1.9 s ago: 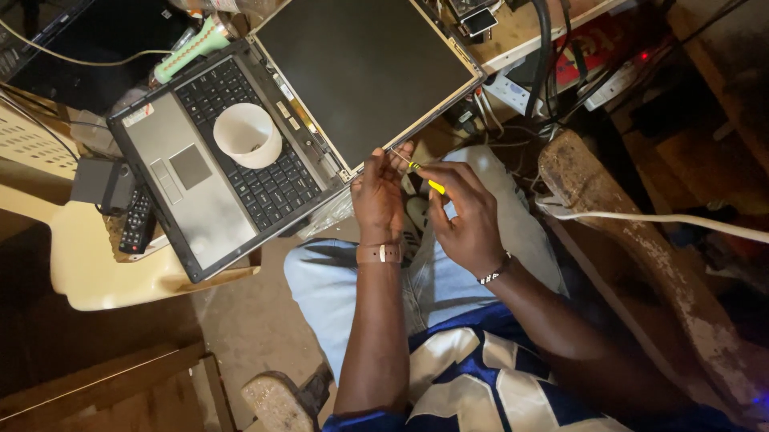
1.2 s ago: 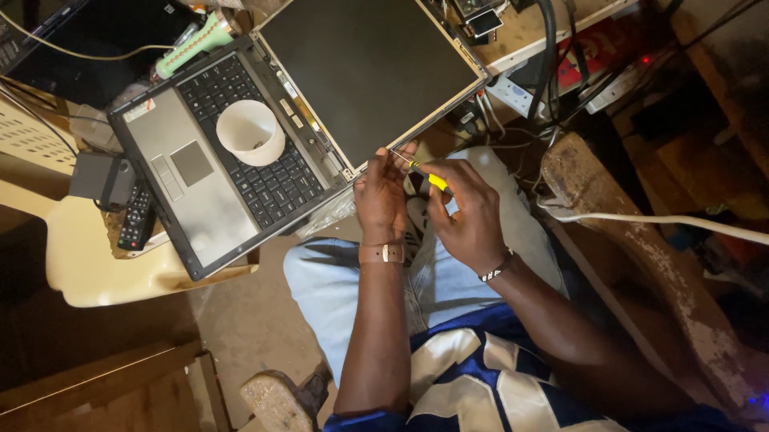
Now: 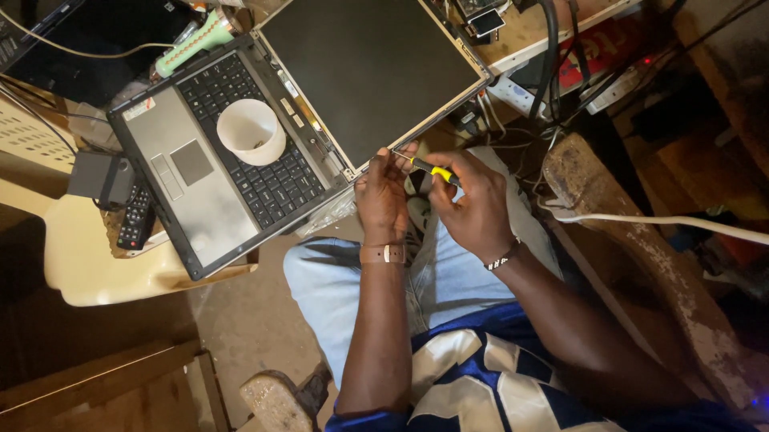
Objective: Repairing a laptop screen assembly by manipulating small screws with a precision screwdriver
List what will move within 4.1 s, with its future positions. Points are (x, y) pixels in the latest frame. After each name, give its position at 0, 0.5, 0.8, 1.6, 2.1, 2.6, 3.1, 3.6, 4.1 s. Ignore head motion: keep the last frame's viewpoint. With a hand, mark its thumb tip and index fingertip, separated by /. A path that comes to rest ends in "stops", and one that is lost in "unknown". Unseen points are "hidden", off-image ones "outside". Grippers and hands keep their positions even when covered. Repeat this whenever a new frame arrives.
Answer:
yellow and black precision screwdriver: (436, 170) (437, 169) (438, 168) (454, 118) (454, 135) (458, 165) (464, 160) (461, 161) (457, 183)
left hand: (388, 151)/(397, 154) (387, 151)/(396, 153) (389, 150)/(396, 153) (383, 154)/(389, 155) (383, 156)/(407, 151) (389, 164)/(405, 154) (394, 167)/(405, 156) stops
right hand: (438, 174)/(429, 156) (440, 172)/(430, 154) (440, 175)/(429, 155) (456, 122)/(465, 97) (455, 142)/(463, 109) (457, 176)/(466, 145) (462, 167)/(470, 139) (456, 168)/(462, 141) (454, 188)/(448, 171)

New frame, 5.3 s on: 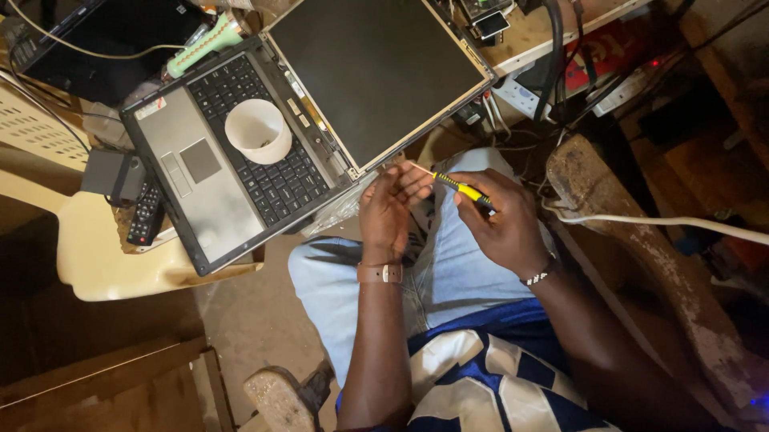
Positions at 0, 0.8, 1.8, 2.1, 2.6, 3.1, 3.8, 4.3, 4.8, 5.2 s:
yellow and black precision screwdriver: (458, 186) (441, 174) (433, 170) (433, 170) (432, 170) (433, 170) (431, 167) (432, 164) stops
left hand: (394, 170)/(408, 164) (389, 148)/(397, 153) stops
right hand: (460, 187)/(447, 172) (438, 175)/(429, 160) (430, 169)/(421, 157) (431, 170)/(422, 154) (431, 167)/(420, 153) (432, 172)/(423, 160) (437, 168)/(422, 158) (434, 160)/(424, 159) (434, 154)/(425, 160) (432, 153)/(419, 157)

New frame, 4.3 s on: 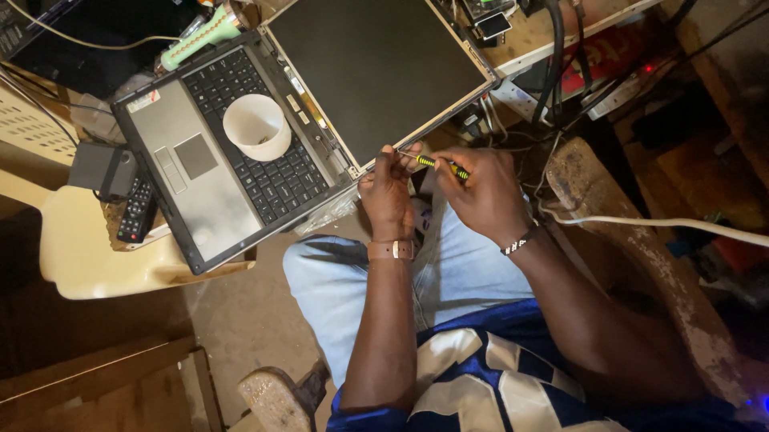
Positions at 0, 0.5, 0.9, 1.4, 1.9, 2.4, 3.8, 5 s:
yellow and black precision screwdriver: (437, 164) (436, 160) (435, 160) (448, 171) (452, 171) (454, 177) (460, 184) (451, 166)
left hand: (393, 147)/(399, 153) (392, 148)/(399, 152) (393, 144)/(400, 151) (390, 161)/(414, 153) (393, 161)/(411, 151) (398, 169)/(403, 150) (402, 179)/(408, 156) (403, 157)/(395, 177)
right hand: (440, 160)/(429, 159) (441, 154)/(430, 159) (438, 153)/(425, 157) (452, 167)/(436, 159) (458, 166)/(437, 156) (455, 179)/(435, 167) (461, 184)/(440, 169) (454, 174)/(440, 155)

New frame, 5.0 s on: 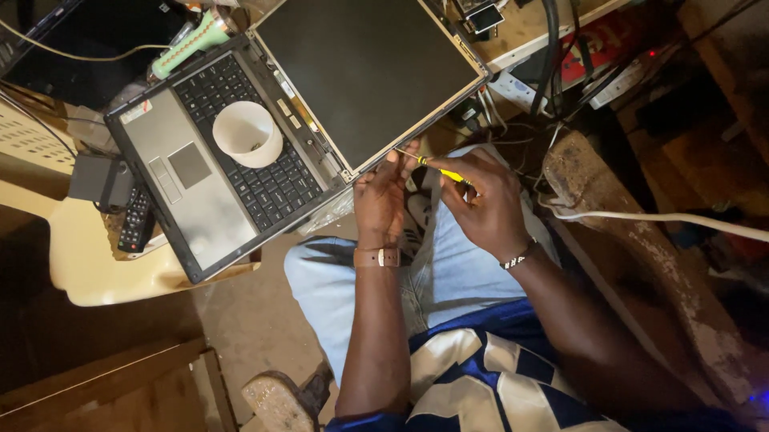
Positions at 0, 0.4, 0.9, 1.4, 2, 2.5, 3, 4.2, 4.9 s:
yellow and black precision screwdriver: (441, 170) (437, 170) (435, 170) (434, 169) (434, 170) (434, 170) (432, 175) (422, 179) (422, 179)
left hand: (396, 159)/(388, 181) (390, 157)/(397, 155) (391, 158)/(396, 157) (391, 159)/(396, 158) (390, 159)/(395, 158) (391, 157)/(395, 157) (389, 158)/(395, 157) (381, 151)/(390, 151) (382, 152)/(392, 152)
right hand: (445, 178)/(429, 160) (443, 179)/(426, 158) (440, 175)/(422, 158) (442, 175)/(421, 157) (441, 177)/(423, 159) (438, 176)/(419, 156) (434, 178)/(421, 162) stops

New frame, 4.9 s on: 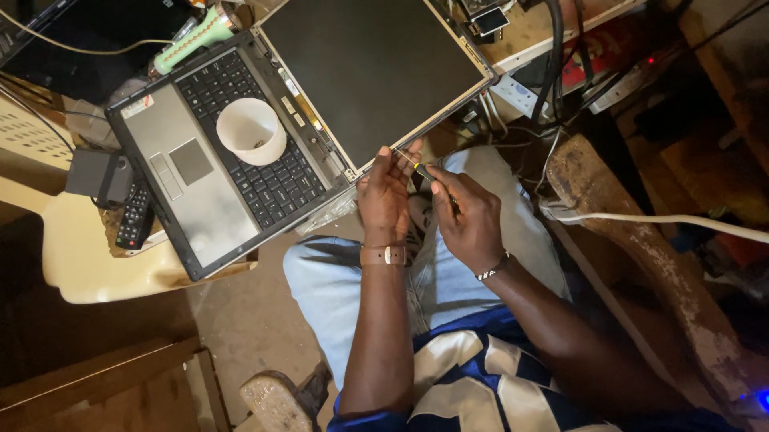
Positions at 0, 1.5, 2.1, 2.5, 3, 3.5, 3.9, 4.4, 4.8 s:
yellow and black precision screwdriver: (429, 178) (428, 177) (429, 178) (425, 176) (425, 180) (423, 178) (422, 179) (420, 185) (416, 188)
right hand: (436, 179)/(425, 166) (428, 182)/(423, 165) (430, 179)/(423, 164) (427, 180)/(421, 167) (422, 183)/(421, 164) (423, 179)/(420, 170) (428, 181)/(423, 174) (426, 198)/(417, 178) (410, 191)/(409, 167)

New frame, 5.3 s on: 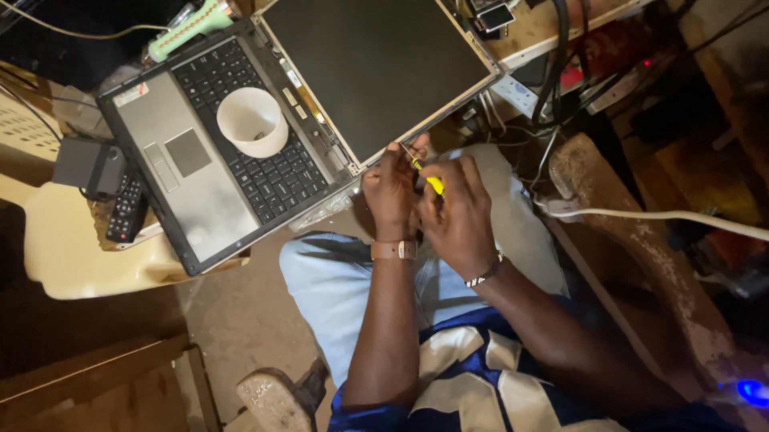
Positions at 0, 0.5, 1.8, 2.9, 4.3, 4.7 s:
left hand: (400, 143)/(410, 149) (401, 147)/(404, 163) (391, 142)/(406, 155) (394, 141)/(399, 176) (394, 137)/(404, 160) (391, 133)/(398, 174)
right hand: (433, 189)/(425, 171) (430, 179)/(422, 163) (426, 173)/(422, 167) (430, 187)/(416, 178) (432, 179)/(420, 162) (428, 169)/(439, 157)

